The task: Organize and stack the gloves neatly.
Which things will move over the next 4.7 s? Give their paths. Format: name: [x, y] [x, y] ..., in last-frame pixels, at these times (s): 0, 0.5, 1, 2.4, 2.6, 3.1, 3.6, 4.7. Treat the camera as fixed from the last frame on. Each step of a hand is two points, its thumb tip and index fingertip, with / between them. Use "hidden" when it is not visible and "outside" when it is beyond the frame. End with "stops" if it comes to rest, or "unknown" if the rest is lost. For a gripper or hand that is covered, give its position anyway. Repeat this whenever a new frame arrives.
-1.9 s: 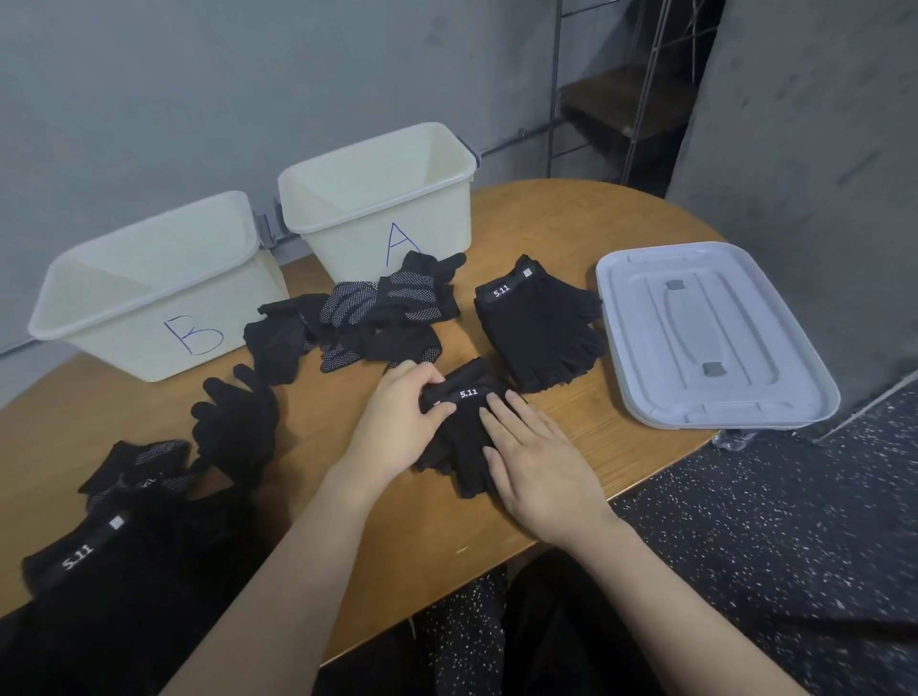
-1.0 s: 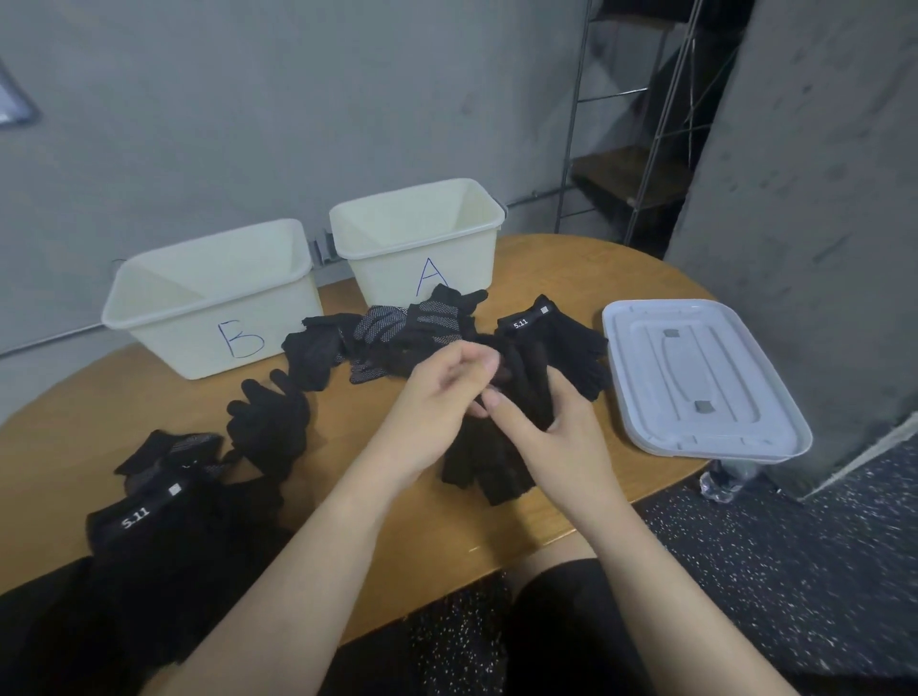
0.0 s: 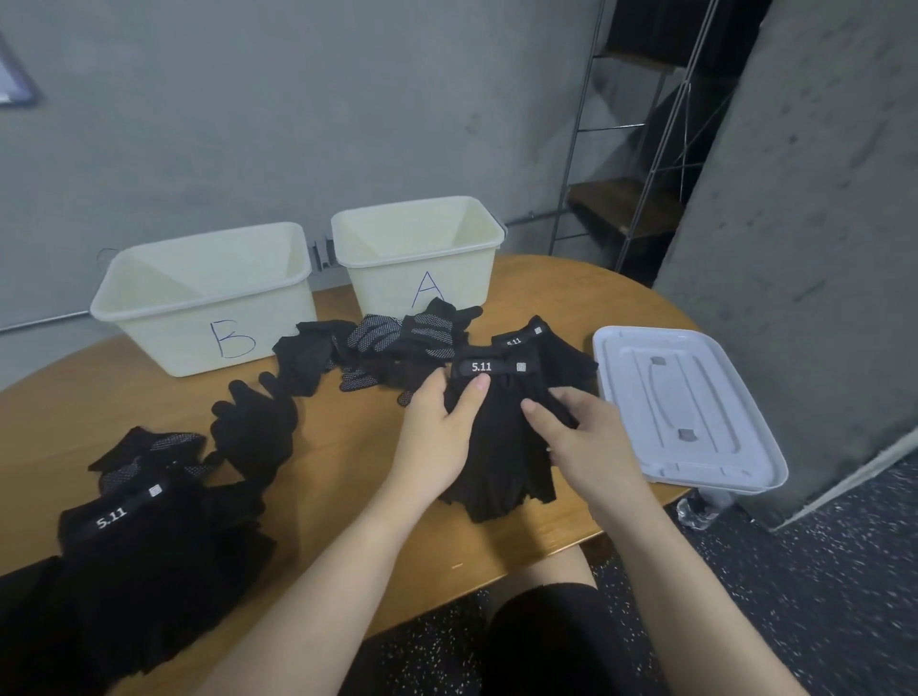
black fingerless 5.11 glove: [499, 428] [547, 367] [560, 376] [548, 371] stops
black glove with white grip dots: [373, 336] [373, 336] [373, 336] [373, 336] [373, 336] [373, 336] [377, 346] [307, 454]
left hand: [479, 373]/[485, 374] [520, 340]/[514, 362] [561, 371]/[553, 329] [556, 396]/[544, 316] [516, 376]/[505, 310] [388, 358]/[371, 313] [374, 318]/[373, 321] [245, 454]/[254, 465]
right hand: [529, 395]/[523, 397] [570, 327]/[566, 338] [564, 341]/[559, 338] [552, 352]/[570, 330] [545, 338]/[561, 311] [433, 367]/[440, 334] [406, 360]/[415, 332] [366, 427]/[352, 430]

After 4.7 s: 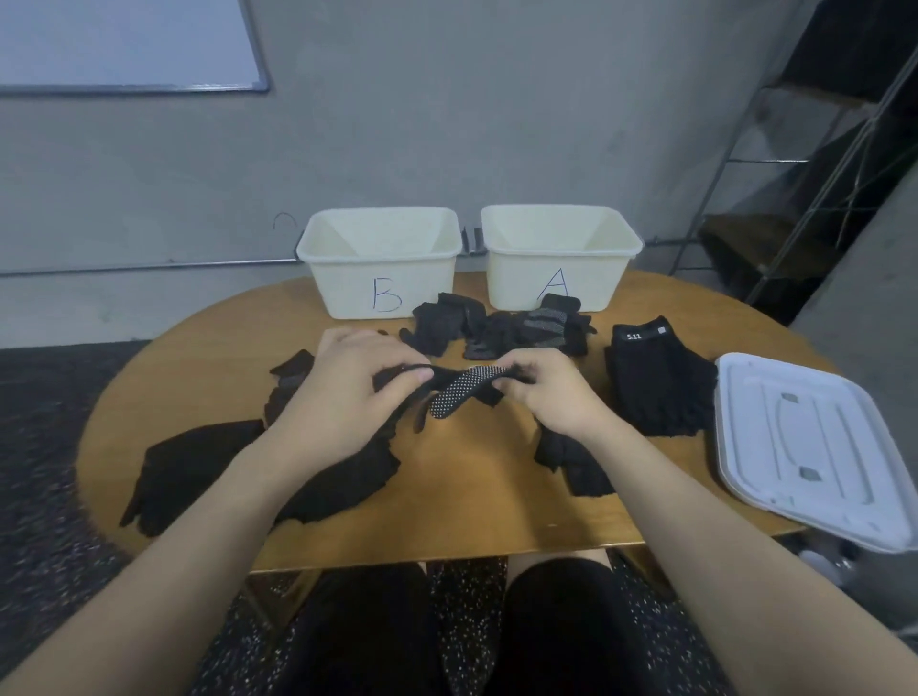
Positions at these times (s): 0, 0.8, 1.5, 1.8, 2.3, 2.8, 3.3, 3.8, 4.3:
black glove with white grip dots: [456, 387] [478, 518] [494, 506] [482, 497] [473, 477] [476, 476] [470, 476] stops
left hand: [427, 367]/[431, 377] [456, 592]/[457, 576] [475, 517]/[479, 470] [472, 518]/[470, 459] [453, 493]/[451, 444] [461, 494]/[453, 444] [472, 511]/[451, 512] [468, 508]/[455, 509] [455, 494]/[452, 498]
right hand: [498, 383]/[487, 382] [532, 499]/[507, 478] [501, 480]/[485, 445] [497, 495]/[495, 452] [491, 479]/[487, 441] [482, 497]/[484, 443] [482, 485]/[481, 444] [474, 491]/[484, 441] [478, 488]/[468, 449]

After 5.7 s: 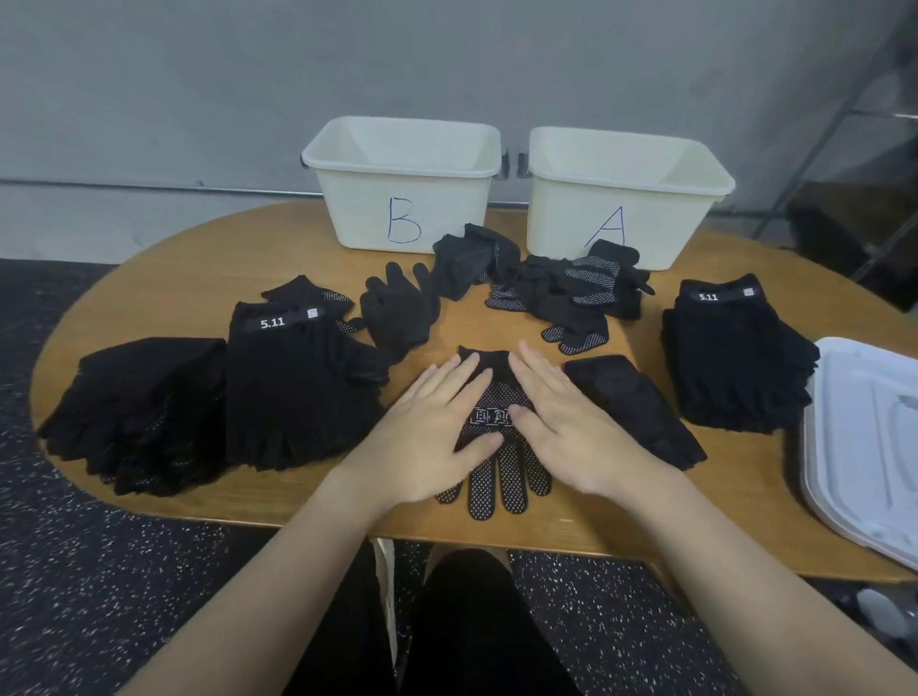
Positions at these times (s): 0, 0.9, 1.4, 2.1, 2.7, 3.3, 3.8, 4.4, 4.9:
black glove with white grip dots: [400, 309] [397, 317] [425, 267] [457, 329] [496, 421] [490, 430] [491, 419] [488, 421] [497, 423]
left hand: [498, 429]/[488, 362] [376, 287]/[352, 300] [416, 274]/[413, 254] [399, 254]/[417, 291] [451, 338]/[469, 380] [443, 393]/[453, 392] [434, 386]/[426, 366] [423, 431]/[431, 403] [491, 455]/[498, 398]
right hand: [514, 403]/[512, 349] [423, 347]/[404, 311] [428, 222]/[434, 248] [498, 301]/[481, 318] [518, 358]/[507, 391] [503, 371]/[512, 394] [500, 360]/[505, 372] [502, 371]/[511, 378] [503, 371]/[511, 376]

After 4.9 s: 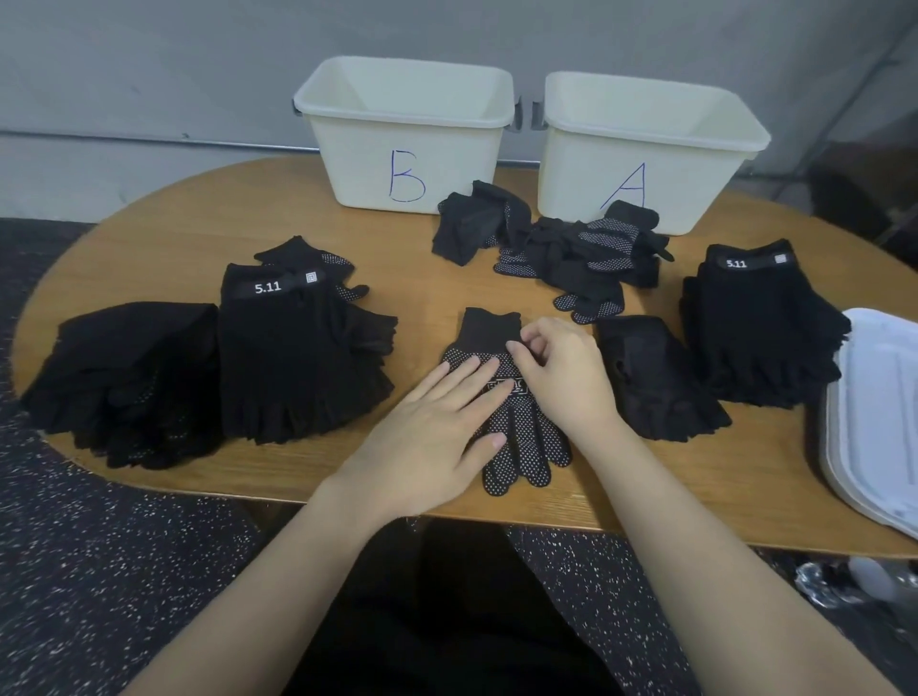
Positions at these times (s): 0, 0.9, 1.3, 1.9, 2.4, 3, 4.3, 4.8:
black glove with white grip dots: [617, 241] [617, 241] [617, 241] [613, 229] [637, 204] [558, 201] [496, 386] [494, 368]
left hand: [503, 429]/[510, 370] [506, 444]/[503, 372] [538, 393]/[516, 317] [565, 407]/[538, 309] [576, 302]/[544, 231] [492, 128]/[504, 160] [488, 304]/[471, 305] [483, 301]/[469, 303]
right hand: [514, 341]/[522, 346] [539, 482]/[519, 420] [606, 274]/[597, 261] [624, 248]/[625, 264] [657, 149]/[638, 167] [664, 182]/[634, 202] [523, 343]/[534, 360] [526, 331]/[526, 341]

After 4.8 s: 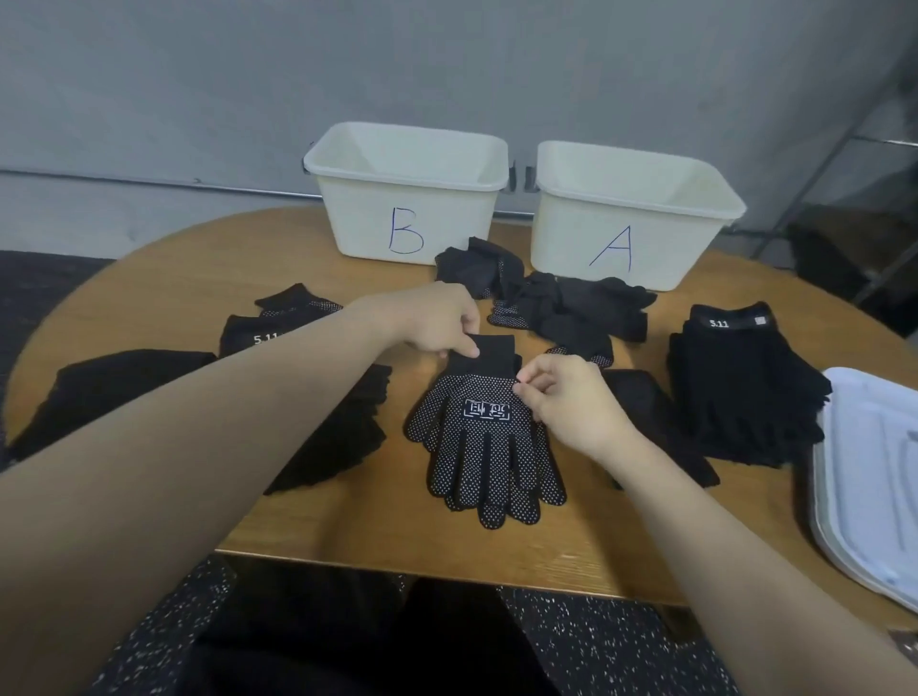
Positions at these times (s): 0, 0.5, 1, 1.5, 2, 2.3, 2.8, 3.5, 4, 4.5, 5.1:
black glove with white grip dots: [485, 419] [501, 416] [488, 429] [473, 443] [455, 439] [488, 465] stops
black glove with white grip dots: [572, 332] [572, 332] [572, 332] [572, 332] [572, 332] [572, 332] [568, 326] [576, 315] [526, 361] [493, 373] [530, 406]
left hand: [475, 353]/[461, 354] [491, 380]/[498, 336] [514, 470]/[482, 377] [479, 469]/[462, 400] [470, 507]/[456, 430] [483, 512]/[492, 448] [476, 488]/[474, 422] [477, 494]/[471, 425] [513, 277]/[509, 287] [504, 289]/[477, 333] [499, 345]/[499, 317]
right hand: [516, 384]/[516, 393] [518, 386]/[518, 356] [499, 436]/[501, 380] [495, 412]/[491, 367] [473, 423]/[473, 361] [489, 391]/[483, 357] [575, 347]/[583, 326] [621, 266]/[601, 290] [591, 292]/[559, 299] [547, 340]/[547, 322] [559, 344]/[530, 330]

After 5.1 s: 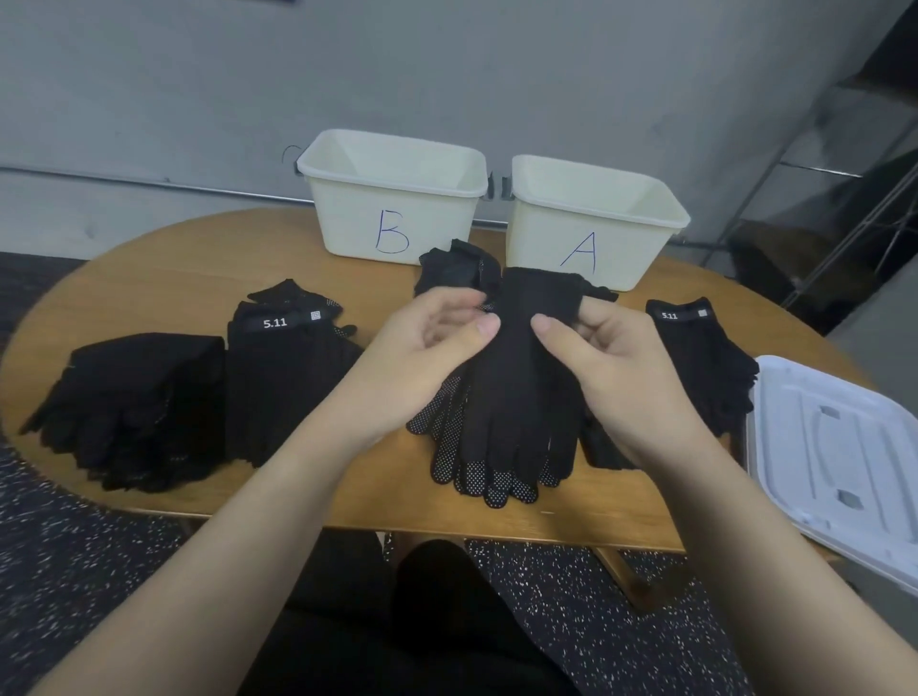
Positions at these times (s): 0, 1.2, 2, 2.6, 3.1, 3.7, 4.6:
black glove with white grip dots: [519, 373] [478, 402] [474, 406] [487, 413] [480, 415] [491, 411] [499, 419]
left hand: [493, 322]/[491, 301] [444, 361]/[446, 357] [416, 417]/[423, 399] [475, 399]/[474, 360] [477, 471]/[472, 398] [498, 451]/[514, 419] [493, 400]/[487, 352]
right hand: [543, 321]/[519, 309] [493, 365]/[490, 370] [492, 368]/[505, 360] [495, 364]/[498, 347] [491, 363]/[493, 346] [489, 373]/[491, 353] [504, 365]/[500, 349]

